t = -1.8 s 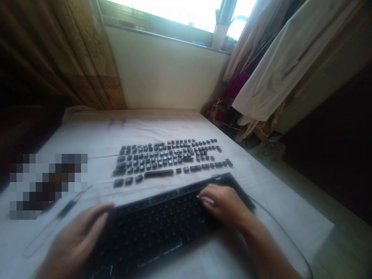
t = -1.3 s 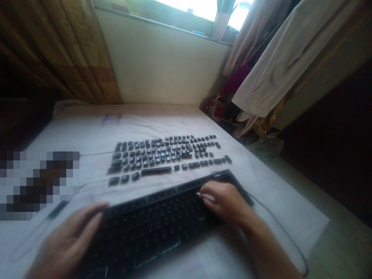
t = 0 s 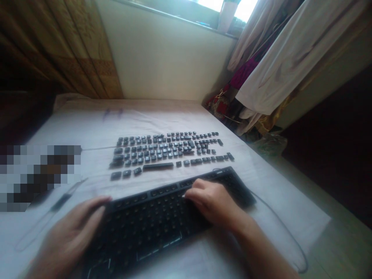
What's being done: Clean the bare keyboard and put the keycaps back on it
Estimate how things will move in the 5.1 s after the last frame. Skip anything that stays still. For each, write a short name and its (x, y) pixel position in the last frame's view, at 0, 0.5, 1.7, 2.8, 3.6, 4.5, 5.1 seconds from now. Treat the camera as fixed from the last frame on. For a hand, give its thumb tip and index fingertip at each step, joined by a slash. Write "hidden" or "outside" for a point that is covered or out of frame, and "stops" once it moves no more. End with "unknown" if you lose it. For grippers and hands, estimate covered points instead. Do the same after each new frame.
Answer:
small pale pink cleaning tool: (191, 199) (196, 197) (198, 185) (198, 187) (196, 185) (198, 185) (202, 183)
right hand: (191, 196)/(186, 199) (198, 194)/(192, 197) (195, 185)/(191, 185) (194, 185)/(192, 187) (192, 182)/(190, 184) (194, 183)/(188, 184) (193, 181)/(190, 180)

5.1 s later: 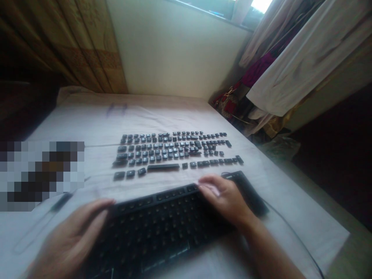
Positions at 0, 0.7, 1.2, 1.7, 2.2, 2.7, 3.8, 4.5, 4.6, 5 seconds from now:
black keyboard without keycaps: (178, 223) (179, 224) (178, 223) (180, 224) (189, 225) stops
small pale pink cleaning tool: (211, 188) (199, 195) (198, 195) (201, 195) (209, 193) (200, 198) (199, 198) (197, 202) (197, 202) (193, 201)
left hand: (103, 217)/(107, 205) (105, 217)/(110, 204) (107, 216)/(111, 204) (106, 217)/(111, 204) (111, 231)/(120, 207) (103, 226)/(112, 206) (107, 223)/(113, 206) stops
right hand: (202, 186)/(199, 185) (198, 189)/(192, 194) (197, 190)/(191, 194) (197, 188)/(191, 192) (203, 186)/(198, 190) (199, 192)/(194, 195) (198, 193)/(194, 198) (195, 194)/(190, 199) (194, 196)/(188, 200) (192, 195)/(187, 200)

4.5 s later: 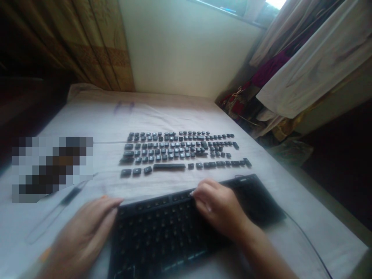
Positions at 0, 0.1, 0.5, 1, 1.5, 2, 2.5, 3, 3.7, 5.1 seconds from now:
small pale pink cleaning tool: (204, 203) (203, 202) (200, 201) (199, 203) (200, 203) (197, 203) (192, 204) (192, 204) (191, 215) (197, 200)
left hand: (114, 218)/(119, 203) (113, 218)/(119, 203) (114, 217)/(120, 202) (114, 218)/(120, 202) (115, 217)/(120, 202) (114, 217)/(119, 203) (114, 217)/(120, 203) (115, 216)/(121, 202) (141, 229)/(148, 208) unknown
right hand: (202, 195)/(197, 200) (200, 196)/(194, 201) (198, 195)/(193, 200) (197, 197)/(192, 201) (198, 195)/(194, 200) (195, 196)/(190, 202) (190, 198)/(186, 204) (190, 198)/(186, 204) (181, 211)/(182, 213) (190, 193)/(186, 195)

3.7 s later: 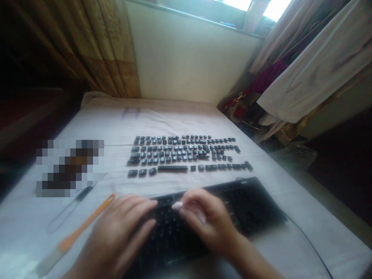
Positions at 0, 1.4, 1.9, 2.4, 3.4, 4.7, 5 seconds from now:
small pale pink cleaning tool: (193, 212) (198, 199) (200, 200) (192, 207) (189, 207) (187, 210) (181, 214)
right hand: (183, 208)/(185, 210) (192, 192)/(188, 195) (193, 195)/(189, 199) (187, 198)/(183, 202) (183, 203)/(181, 206) (180, 202)/(177, 208) (176, 205)/(173, 211)

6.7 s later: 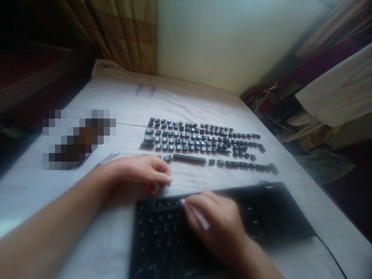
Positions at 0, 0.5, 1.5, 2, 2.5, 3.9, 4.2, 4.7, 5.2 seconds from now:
small pale pink cleaning tool: (198, 215) (189, 212) (202, 207) (196, 213) (188, 213) (177, 215) (178, 215) (173, 219) (171, 215)
left hand: (176, 185)/(165, 187) (174, 186)/(166, 187) (176, 187)/(167, 186) (175, 186)/(166, 187) (174, 186)/(166, 187) (173, 186)/(166, 186) (174, 186)/(166, 187) (175, 188)/(166, 186) (168, 179)/(163, 179)
right hand: (190, 202)/(186, 207) (186, 200)/(182, 208) (193, 199)/(187, 202) (190, 206)/(177, 207) (181, 202)/(177, 208) (176, 201)/(174, 215) (177, 199)/(173, 213) (170, 204)/(167, 217) (168, 201)/(166, 215)

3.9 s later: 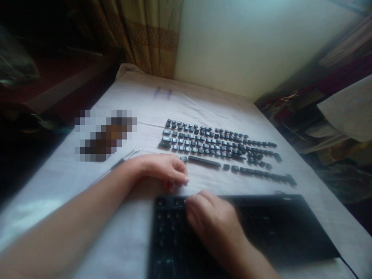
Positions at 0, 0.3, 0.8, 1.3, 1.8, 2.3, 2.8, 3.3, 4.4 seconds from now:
small pale pink cleaning tool: (195, 214) (196, 214) (191, 217) (189, 213) (188, 213) (182, 212) (175, 215) (169, 213) (176, 232)
left hand: (191, 186)/(182, 185) (191, 186)/(183, 186) (193, 187)/(183, 185) (186, 178)/(179, 178) (181, 181)/(175, 182) (161, 125)/(164, 125) (157, 134)/(165, 131) stops
right hand: (194, 200)/(191, 213) (195, 198)/(190, 211) (189, 202)/(185, 214) (187, 199)/(183, 212) (186, 200)/(180, 212) (181, 199)/(174, 209) (173, 201)/(169, 213) (170, 199)/(168, 215) (182, 230)/(174, 228)

